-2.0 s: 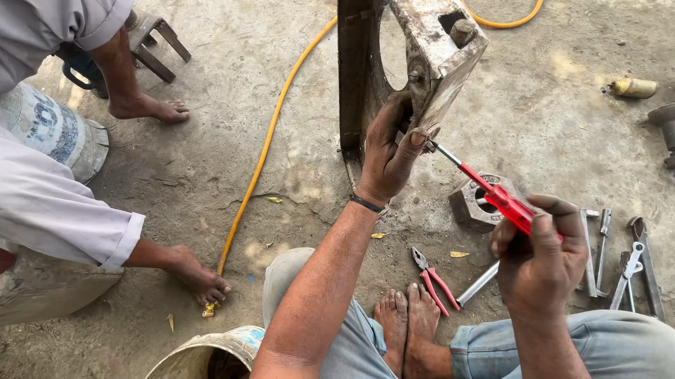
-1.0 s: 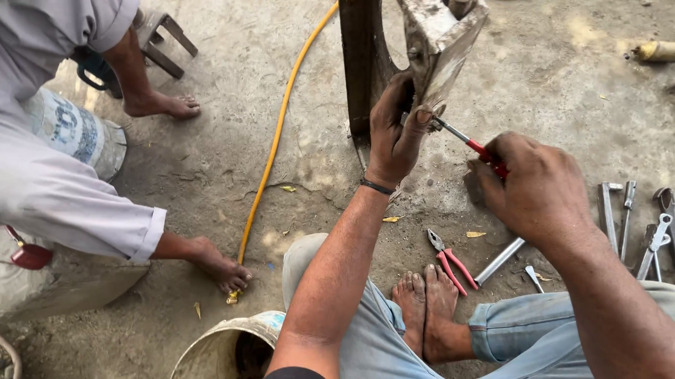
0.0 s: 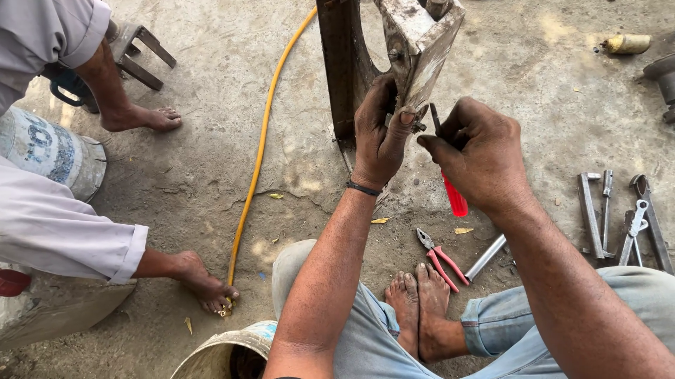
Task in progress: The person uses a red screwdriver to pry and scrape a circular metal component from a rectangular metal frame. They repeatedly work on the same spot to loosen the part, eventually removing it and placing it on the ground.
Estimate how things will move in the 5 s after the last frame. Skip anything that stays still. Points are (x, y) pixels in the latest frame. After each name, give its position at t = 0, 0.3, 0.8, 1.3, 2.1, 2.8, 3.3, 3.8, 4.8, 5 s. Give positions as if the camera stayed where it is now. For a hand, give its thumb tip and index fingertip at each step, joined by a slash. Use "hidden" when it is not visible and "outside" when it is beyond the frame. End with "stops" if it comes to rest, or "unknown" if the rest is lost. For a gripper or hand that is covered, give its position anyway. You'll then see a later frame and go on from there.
red-handled screwdriver: (450, 187) (452, 197) (447, 188) (454, 123) (457, 120) (462, 113) (449, 172) (486, 207) (434, 158) (407, 116)
rusty rectangular metal frame with round holes: (380, 61) (372, 60) (369, 68) (367, 66) (361, 52) (349, 56) (312, 116) (283, 163) (359, 129) (364, 133)
left hand: (409, 112)/(402, 74) (414, 107)/(407, 79) (412, 107)/(400, 76) (413, 109)/(402, 79) (423, 105)/(406, 80) (418, 106)/(403, 82) unknown
right hand: (427, 140)/(448, 142) (422, 116)/(425, 120) (416, 115)/(425, 115) (422, 119)/(432, 116) (432, 112)/(444, 121) (440, 117)/(445, 119) (379, 151)/(388, 153) (439, 210)/(448, 224) (430, 173)/(436, 157) (383, 118)/(396, 114)

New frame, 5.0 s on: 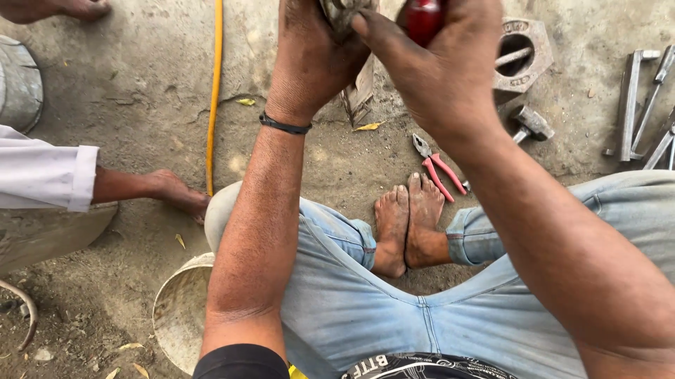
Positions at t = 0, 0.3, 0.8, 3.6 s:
red-handled screwdriver: (424, 15) (428, 21) (439, 85) (444, 86)
rusty rectangular metal frame with round holes: (353, 37) (347, 48) (348, 43) (355, 88)
left hand: (373, 16)/outside (374, 21)/outside outside (390, 5)/(379, 15)
right hand: (382, 20)/(404, 12) (383, 15)/(392, 20) (436, 100)/(441, 61) (445, 92)/(427, 55)

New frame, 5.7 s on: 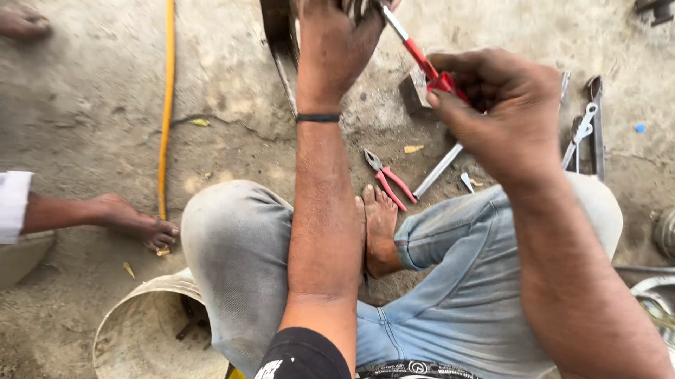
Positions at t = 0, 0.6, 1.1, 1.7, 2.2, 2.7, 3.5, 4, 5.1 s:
red-handled screwdriver: (435, 76) (449, 91) (454, 91) (460, 93) (451, 109) (461, 94) (462, 99) (474, 95) (475, 89)
right hand: (440, 87)/(443, 60) (456, 105)/(441, 69) (462, 100)/(446, 68) (462, 113)/(456, 83) (467, 121)/(452, 104) (458, 109)/(461, 81) (477, 105)/(450, 94) (475, 109)/(479, 72) (481, 103)/(466, 75)

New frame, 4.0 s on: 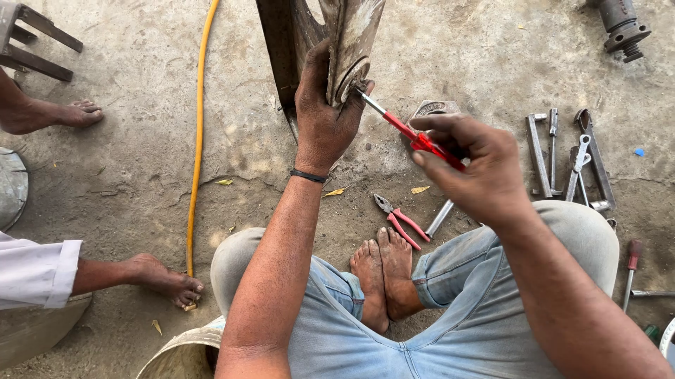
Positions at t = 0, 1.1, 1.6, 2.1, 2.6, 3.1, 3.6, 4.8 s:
red-handled screwdriver: (418, 139) (421, 134) (438, 130) (435, 127) (431, 139) (422, 136) (435, 129) (424, 128)
rusty rectangular metal frame with round holes: (316, 42) (315, 48) (316, 46) (316, 47) (318, 47) (313, 55) (314, 58) (304, 62)
right hand: (420, 150)/(418, 121) (427, 145)/(413, 125) (476, 122)/(464, 108) (467, 133)/(455, 118) (437, 161)/(438, 131) (430, 159)/(427, 127) (441, 157)/(430, 123) (432, 140)/(426, 121)

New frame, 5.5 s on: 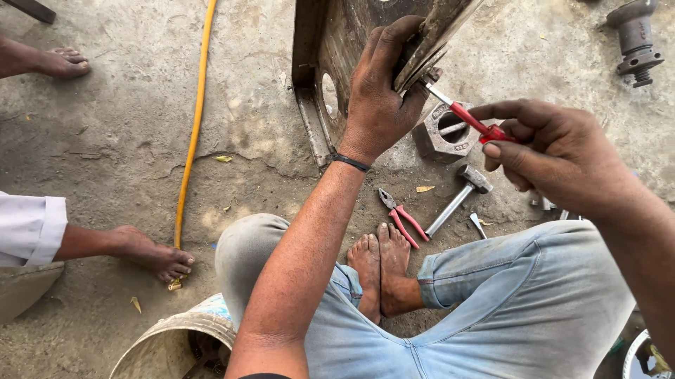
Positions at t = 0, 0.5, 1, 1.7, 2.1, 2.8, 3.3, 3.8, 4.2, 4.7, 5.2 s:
red-handled screwdriver: (485, 131) (477, 139) (491, 133) (487, 127) (486, 126) (489, 134) (487, 133) (478, 152) (487, 149) (490, 124) (485, 137)
right hand: (489, 150)/(476, 117) (486, 150)/(470, 125) (486, 144)/(491, 114) (482, 140)/(477, 120) (486, 128)/(483, 117) (494, 149)/(484, 126) (489, 150)/(476, 127) (495, 152)/(474, 149) (508, 137)/(473, 149) (489, 142)/(500, 119) (498, 148)/(480, 130)

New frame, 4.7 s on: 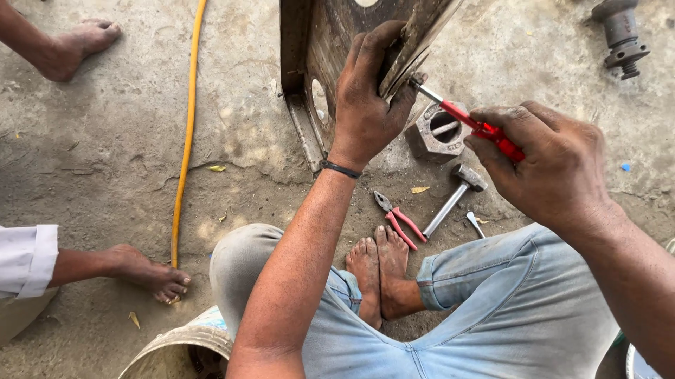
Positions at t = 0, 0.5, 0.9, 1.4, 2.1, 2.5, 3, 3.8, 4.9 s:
red-handled screwdriver: (478, 126) (473, 139) (475, 141) (479, 133) (471, 117) (469, 140) (473, 148) (461, 152) (429, 108)
rusty rectangular metal frame with round holes: (350, 44) (351, 44) (344, 46) (341, 54) (341, 55) (347, 43) outside outside outside
left hand: (421, 75)/(404, 26) (424, 77)/(405, 28) (422, 73)/(403, 26) (424, 74)/(402, 27) (420, 75)/(401, 28) (422, 76)/(403, 27) (419, 83)/(404, 30) (410, 88)/(385, 41) (411, 99)/(393, 50)
right hand: (477, 144)/(486, 121) (486, 150)/(468, 132) (495, 138)/(470, 132) (491, 139)/(473, 120) (476, 139)/(475, 122) (473, 144)/(464, 134) (480, 154)/(466, 128) (463, 162)/(449, 145) (403, 115)/(406, 111)

